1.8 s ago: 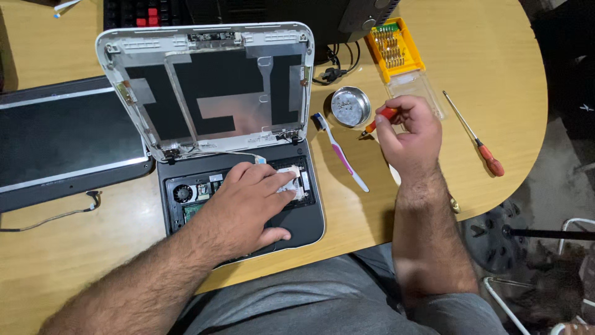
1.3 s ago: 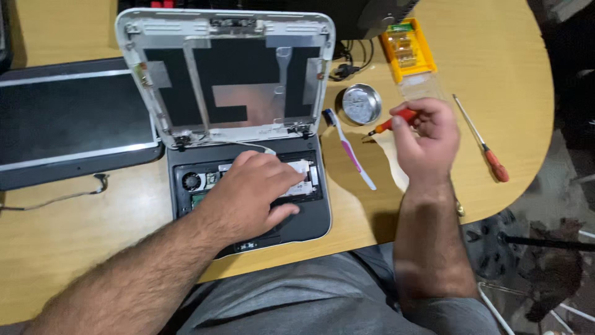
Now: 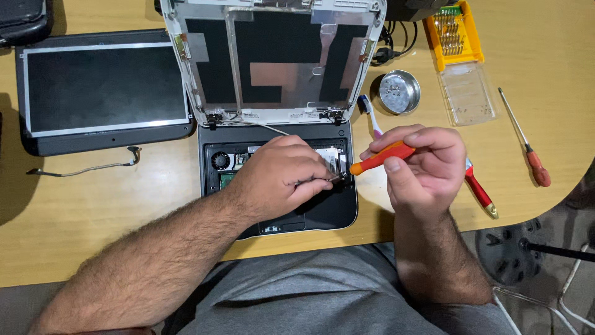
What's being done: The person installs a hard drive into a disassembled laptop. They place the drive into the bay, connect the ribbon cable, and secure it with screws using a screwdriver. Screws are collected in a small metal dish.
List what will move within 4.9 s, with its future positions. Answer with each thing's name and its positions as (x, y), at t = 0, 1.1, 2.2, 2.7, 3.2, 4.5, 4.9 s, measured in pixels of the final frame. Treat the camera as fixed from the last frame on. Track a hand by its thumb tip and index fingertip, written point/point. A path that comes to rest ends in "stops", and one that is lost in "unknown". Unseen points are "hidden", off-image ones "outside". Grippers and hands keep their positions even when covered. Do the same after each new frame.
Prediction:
orange-red precision screwdriver: (377, 160) (373, 195) (364, 201) (387, 193) (374, 178) (355, 179) (351, 181)
left hand: (330, 184)/(330, 181) (331, 191)/(330, 193) (329, 194)/(330, 196) (324, 202)/(331, 177) (317, 210)/(315, 189) stops
right hand: (392, 159)/(416, 142) (369, 209)/(391, 193) (359, 215)/(379, 206) (391, 206)/(415, 196) (370, 183)/(385, 172) (354, 188)/(357, 174) (339, 188)/(348, 182)

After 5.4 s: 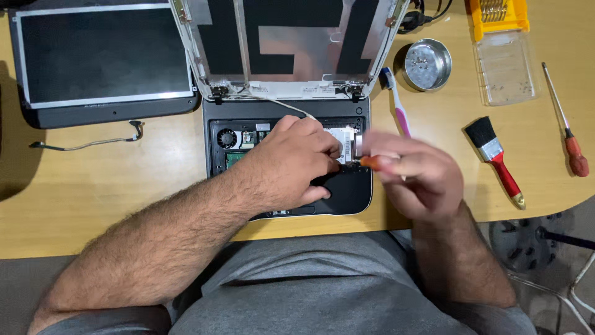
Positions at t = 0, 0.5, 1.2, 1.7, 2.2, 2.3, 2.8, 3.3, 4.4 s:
orange-red precision screwdriver: (374, 163) (377, 158) (377, 160) (384, 158) (380, 160) (380, 162) (382, 160) (382, 160) (469, 135)
left hand: (329, 194)/(328, 171) (330, 194)/(325, 171) (328, 193)/(323, 171) (329, 193)/(326, 169) (329, 194)/(326, 170) (328, 194)/(326, 170) (329, 193)/(325, 170) (325, 198)/(327, 171) (201, 99)/(193, 102)
right hand: (365, 177)/(378, 163) (372, 161)/(382, 156) (381, 164)/(388, 156) (374, 165)/(395, 158) (371, 168)/(382, 165) (373, 165)/(389, 162) (377, 166)/(391, 160) (386, 167)/(396, 162) (466, 130)/(487, 136)

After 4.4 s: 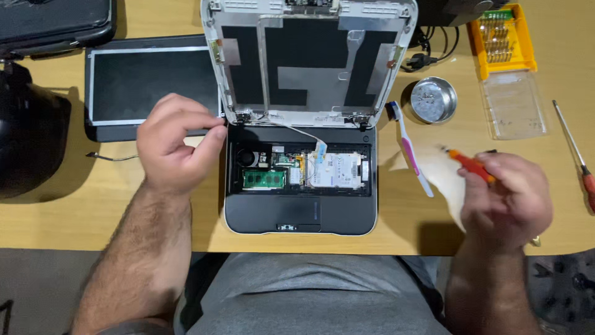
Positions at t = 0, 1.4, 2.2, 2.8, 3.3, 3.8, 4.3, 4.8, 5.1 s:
orange-red precision screwdriver: (470, 165) (446, 153) stops
thin display cable with blue-tabbed connector: (297, 130) (297, 130) (297, 115) (302, 122) (297, 124) stops
left hand: (227, 123)/(221, 125) (243, 111)/(245, 106) (254, 121)/(254, 119) (247, 118)/(240, 111) (252, 123)/(246, 117) (248, 126)/(246, 125) (272, 168)/(277, 161) (273, 162)/(272, 155) (214, 104)/(207, 109)
right hand: (468, 160)/(486, 167) (340, 176)/(334, 157) (338, 120)/(333, 103) (335, 120)/(336, 109) (331, 119)/(332, 114) (332, 134)/(336, 134) (314, 174)/(315, 164) (313, 170)/(317, 164) (322, 167)/(323, 171)

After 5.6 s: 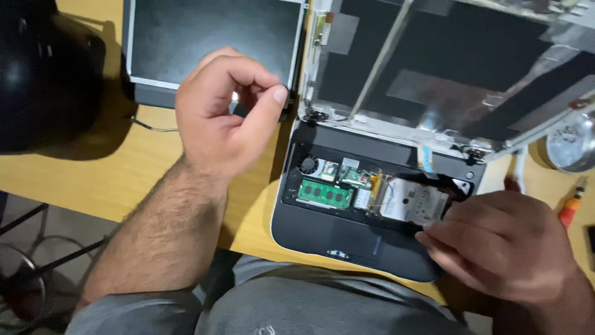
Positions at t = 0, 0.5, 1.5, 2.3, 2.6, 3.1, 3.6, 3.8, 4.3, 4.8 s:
orange-red precision screwdriver: (570, 208) (570, 208) (570, 208) (570, 208) (570, 208) (570, 208) outside outside (508, 219) (484, 216)
small round metal dish: (572, 141) (572, 141) (566, 179) (418, 207) (418, 205) (418, 205) (418, 205) (418, 205) (418, 205) (425, 207)
left hand: (277, 85)/(271, 93) (300, 100)/(295, 109) (325, 130)/(323, 133) (338, 150)/(333, 151) (342, 153)/(337, 150) (364, 204)/(368, 196) (387, 199)/(395, 175) (412, 177)/(421, 162) (392, 178)/(396, 174) (392, 223)/(406, 212)
right hand: (428, 246)/(434, 230) outside (540, 223)/outside (396, 247)/(436, 175) (454, 242)/(481, 181) (571, 224)/(587, 208) outside (561, 253)/(590, 227) (495, 221)/(507, 204) (466, 216)/(476, 203)

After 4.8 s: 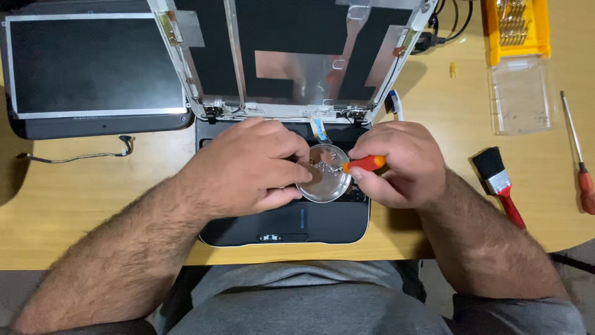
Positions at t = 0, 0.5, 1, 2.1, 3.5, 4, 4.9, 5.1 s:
orange-red precision screwdriver: (363, 165) (388, 166) (372, 181) (372, 205) (360, 229) (443, 157) (389, 126) (386, 128)
left hand: (300, 194)/(306, 180) (309, 193)/(310, 170) (319, 191)/(319, 174) (315, 186)/(311, 190) (319, 198)/(312, 197) (285, 152)/(279, 127) (162, 52)/(148, 35) (167, 55)/(156, 36)
right hand: (352, 169)/(354, 155) (391, 161)/(397, 144) (388, 172)/(394, 155) (373, 201)/(378, 183) (358, 223)/(363, 195) (436, 152)/(484, 125) (382, 147)/(394, 128) (379, 147)/(391, 130)

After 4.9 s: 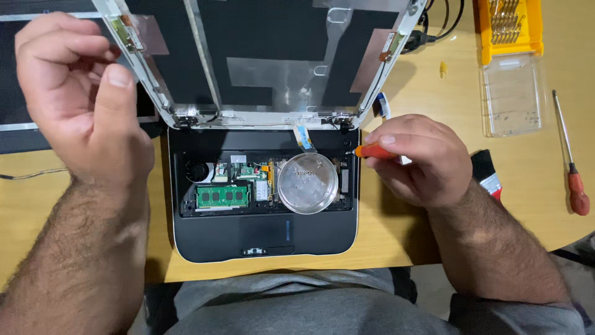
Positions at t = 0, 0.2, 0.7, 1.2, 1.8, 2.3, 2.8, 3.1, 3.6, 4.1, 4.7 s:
left hand: (116, 66)/(98, 46) (124, 69)/(108, 47) (146, 74)/(126, 51) (163, 80)/(150, 46) (166, 82)/(148, 44) (169, 83)/(149, 43) (170, 84)/(149, 43) (170, 83)/(149, 44) (171, 83)/(149, 41) stops
right hand: (369, 159)/(382, 142) (366, 160)/(378, 144) (363, 162)/(371, 142) (372, 154)/(387, 134) (375, 170)/(389, 148) (390, 156)/(371, 138) (380, 150)/(375, 140) (385, 162)/(370, 135) (368, 174)/(390, 151) (382, 146)/(400, 136) (378, 157)/(403, 143)

